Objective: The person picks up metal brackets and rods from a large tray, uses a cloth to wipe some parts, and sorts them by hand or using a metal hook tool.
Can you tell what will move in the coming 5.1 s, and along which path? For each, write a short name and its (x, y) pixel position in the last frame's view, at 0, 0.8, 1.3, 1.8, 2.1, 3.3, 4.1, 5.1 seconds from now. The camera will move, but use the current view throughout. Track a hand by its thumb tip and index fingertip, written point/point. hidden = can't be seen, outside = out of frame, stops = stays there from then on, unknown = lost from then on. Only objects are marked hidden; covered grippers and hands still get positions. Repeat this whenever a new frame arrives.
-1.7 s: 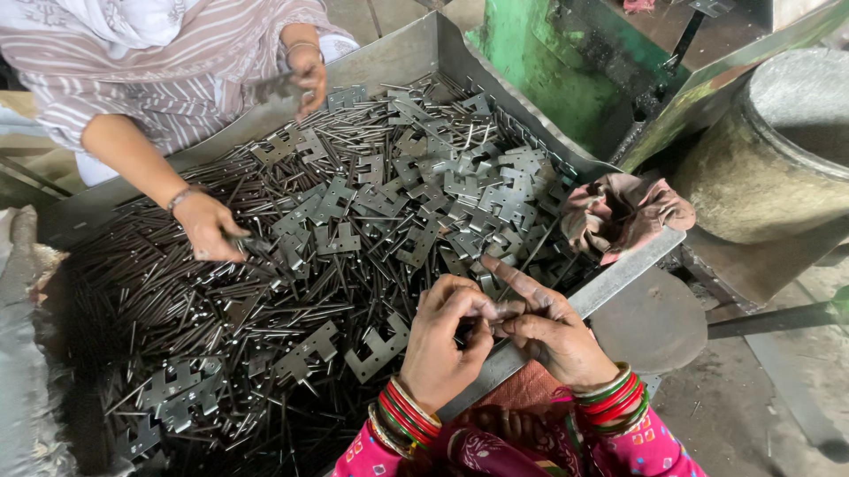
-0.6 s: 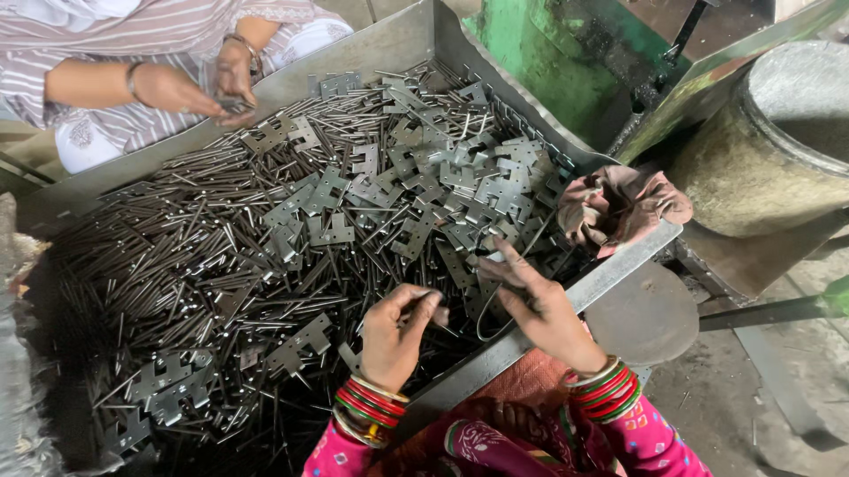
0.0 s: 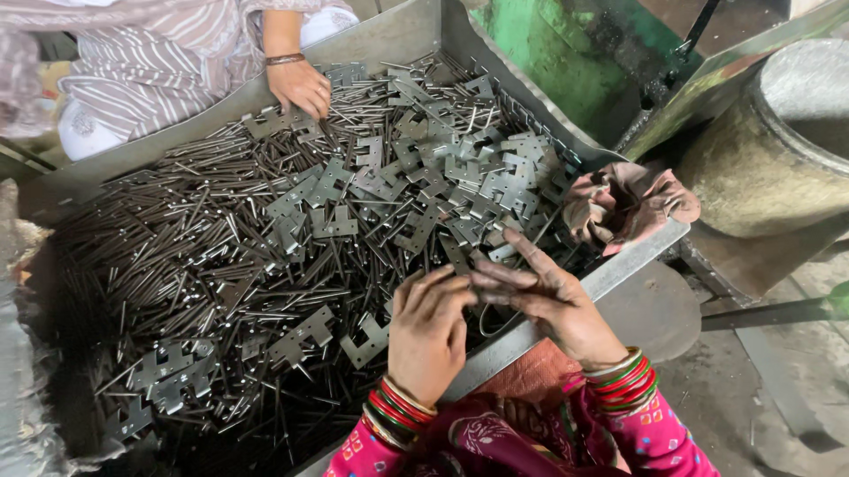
pink cloth rag: (627, 205) (629, 200) (477, 242) (467, 258) (434, 272) (392, 293) (419, 300) (418, 301)
left hand: (457, 312)/(463, 300) (448, 307)/(421, 262) (417, 268)/(444, 237) (421, 277)/(425, 253) (371, 270)/(397, 274) (365, 280)/(357, 263) (458, 327)/(478, 294) (462, 330)/(480, 289)
right hand: (517, 302)/(508, 229) (578, 230)/(599, 190) (427, 338)/(435, 261) (476, 346)/(434, 276) (567, 277)/(469, 241) (575, 266)/(463, 252) (584, 274)/(481, 239) (575, 282)/(483, 239)

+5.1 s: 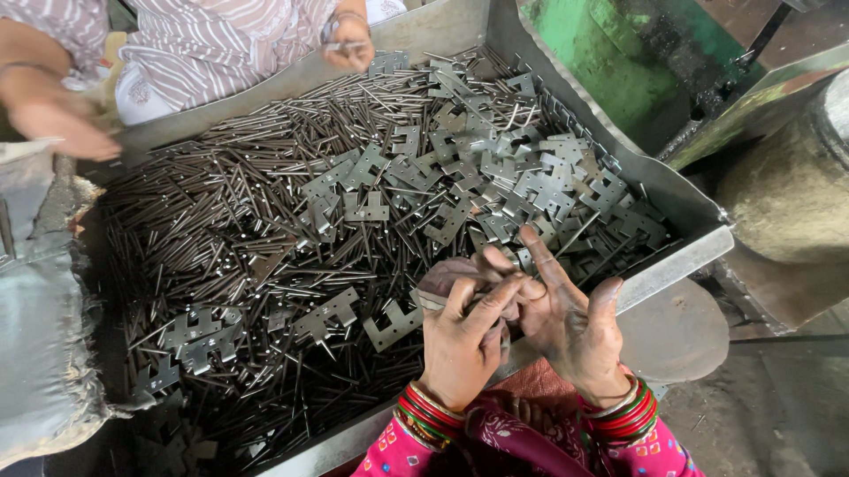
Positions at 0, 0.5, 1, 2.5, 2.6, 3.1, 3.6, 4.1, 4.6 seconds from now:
left hand: (496, 318)/(521, 279) (500, 321)/(519, 276) (508, 329)/(525, 303) (483, 298)/(479, 285) (485, 298)/(481, 287) (505, 318)/(512, 283) (528, 334)/(553, 286) (522, 334)/(541, 287) (518, 331)/(535, 288)
right hand: (624, 281)/(526, 230) (627, 282)/(531, 228) (647, 268)/(539, 219) (555, 280)/(547, 225) (555, 280)/(548, 222) (562, 297)/(543, 227) (564, 307)/(539, 229) (560, 315)/(538, 232) (550, 315)/(534, 231)

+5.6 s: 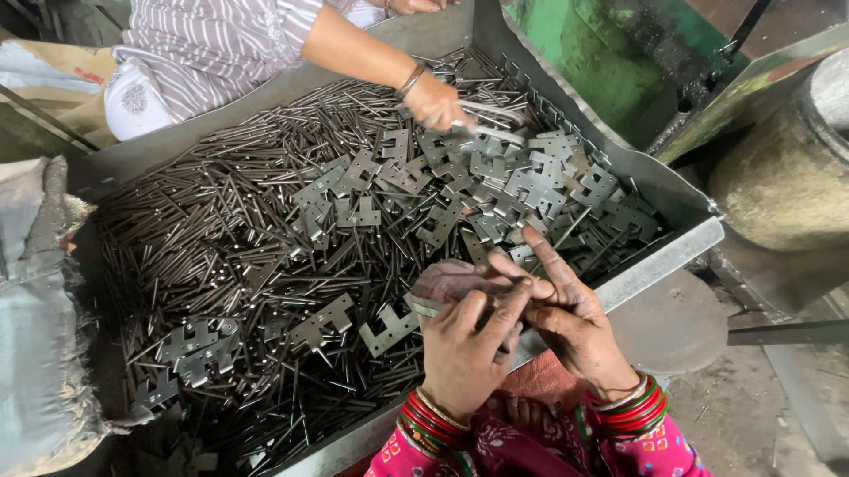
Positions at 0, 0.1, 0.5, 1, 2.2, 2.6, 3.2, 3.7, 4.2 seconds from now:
pink cloth rag: (451, 288) (452, 288) (455, 288) (467, 303) (530, 276) outside (645, 209) (661, 226) (655, 242)
U-shaped wire hook tool: (568, 235) (568, 235) (568, 235) (568, 235) (568, 235) (572, 249) (540, 227) (502, 237) (416, 252)
left hand: (512, 327)/(525, 283) (509, 323)/(519, 276) (517, 335)/(535, 293) (477, 301)/(475, 264) (517, 305)/(536, 275) (549, 273)/(543, 249) (518, 249)/(516, 238) (488, 272)/(454, 219) (407, 298)/(389, 271)
right hand: (536, 318)/(529, 230) (536, 319)/(530, 232) (542, 320)/(532, 229) (535, 289)/(550, 223) (541, 267)/(528, 261) outside (646, 200)/(666, 184) (678, 219)/(698, 202) (655, 229)/(714, 198)

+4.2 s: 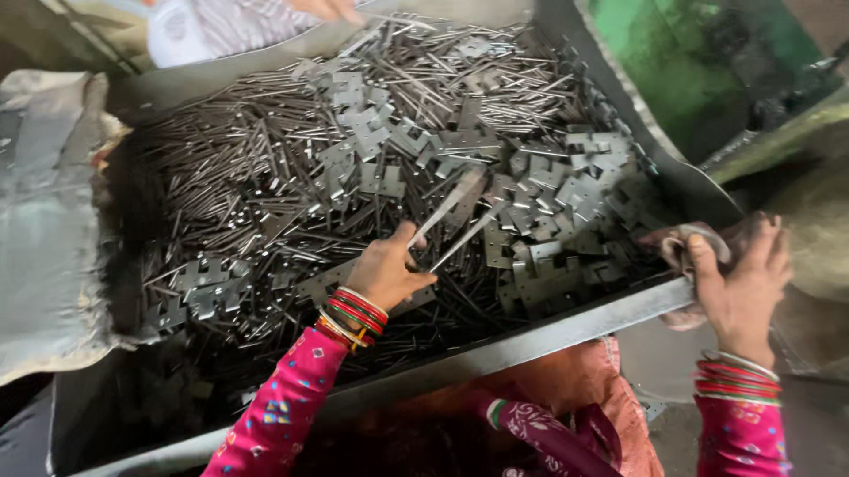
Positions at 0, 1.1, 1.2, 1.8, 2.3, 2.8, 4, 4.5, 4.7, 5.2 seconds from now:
U-shaped wire hook tool: (444, 232) (572, 191) (601, 183) (476, 257) (390, 260) (382, 265) (294, 301) (218, 350) (192, 367) (234, 339)
left hand: (429, 277)/(414, 247) (547, 209)/(540, 176) (579, 198)/(570, 165) (419, 280)/(444, 240) (351, 300)/(364, 247) (329, 320)/(340, 256) (112, 421)/(125, 424) (17, 456)/(8, 437) (18, 457)/(4, 440) outside
right hand: (691, 244)/(758, 222) (698, 251)/(753, 231) (694, 251)/(747, 230) (700, 261)/(748, 235) (706, 244)/(793, 217) (719, 251)/(812, 223) (314, 306)/(295, 295) (186, 357)/(191, 336) (227, 359)/(188, 340) (314, 321)/(253, 298)

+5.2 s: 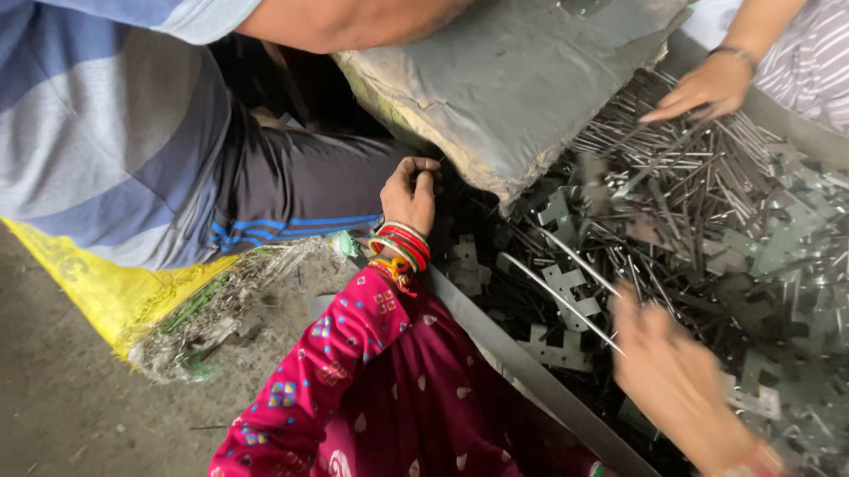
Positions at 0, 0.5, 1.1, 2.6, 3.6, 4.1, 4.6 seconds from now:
U-shaped wire hook tool: (577, 285) (529, 291) (462, 251) (622, 346) (796, 421) (777, 453) (777, 453)
left hand: (422, 174)/(431, 167) (429, 176)/(438, 170) (422, 172)/(429, 170) (454, 184)/(453, 182) (581, 383)/(614, 365) (628, 387)/(643, 367) (634, 365)/(655, 355)
right hand: (640, 352)/(633, 288) (575, 316)/(540, 268) (499, 272)/(482, 234) (682, 358)/(617, 314) (778, 469)/outside (668, 408)/(671, 386) outside

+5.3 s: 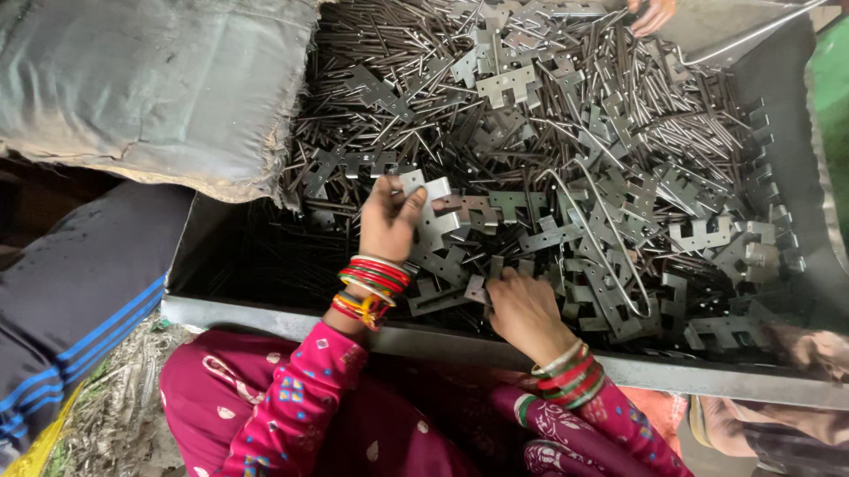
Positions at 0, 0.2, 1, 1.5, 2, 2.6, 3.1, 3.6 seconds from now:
notched metal hinge plate: (428, 212) (393, 192) (350, 88) (181, 71) stops
notched metal hinge plate: (488, 285) (530, 271) (357, 99) (203, 73) stops
notched metal hinge plate: hidden hidden (510, 269) (501, 264) (508, 268) (470, 275) (581, 285) (507, 211)
notched metal hinge plate: (442, 262) (442, 262) (442, 262) (442, 262) (432, 251) (432, 233) (431, 219) (500, 207)
left hand: (424, 191)/(414, 185) (380, 169)/(389, 171) (329, 153)/(336, 117) (316, 119)/(295, 91) (441, 259)/(455, 235) (400, 244)/(410, 219) (400, 225)/(414, 209) (481, 233)/(485, 200)
right hand: (495, 308)/(499, 295) (512, 283)/(518, 278) (505, 291)/(510, 267) (502, 289)/(506, 266) (497, 279)/(502, 276) (479, 301)/(489, 283) (582, 248)/(558, 240) (558, 261)/(587, 252)

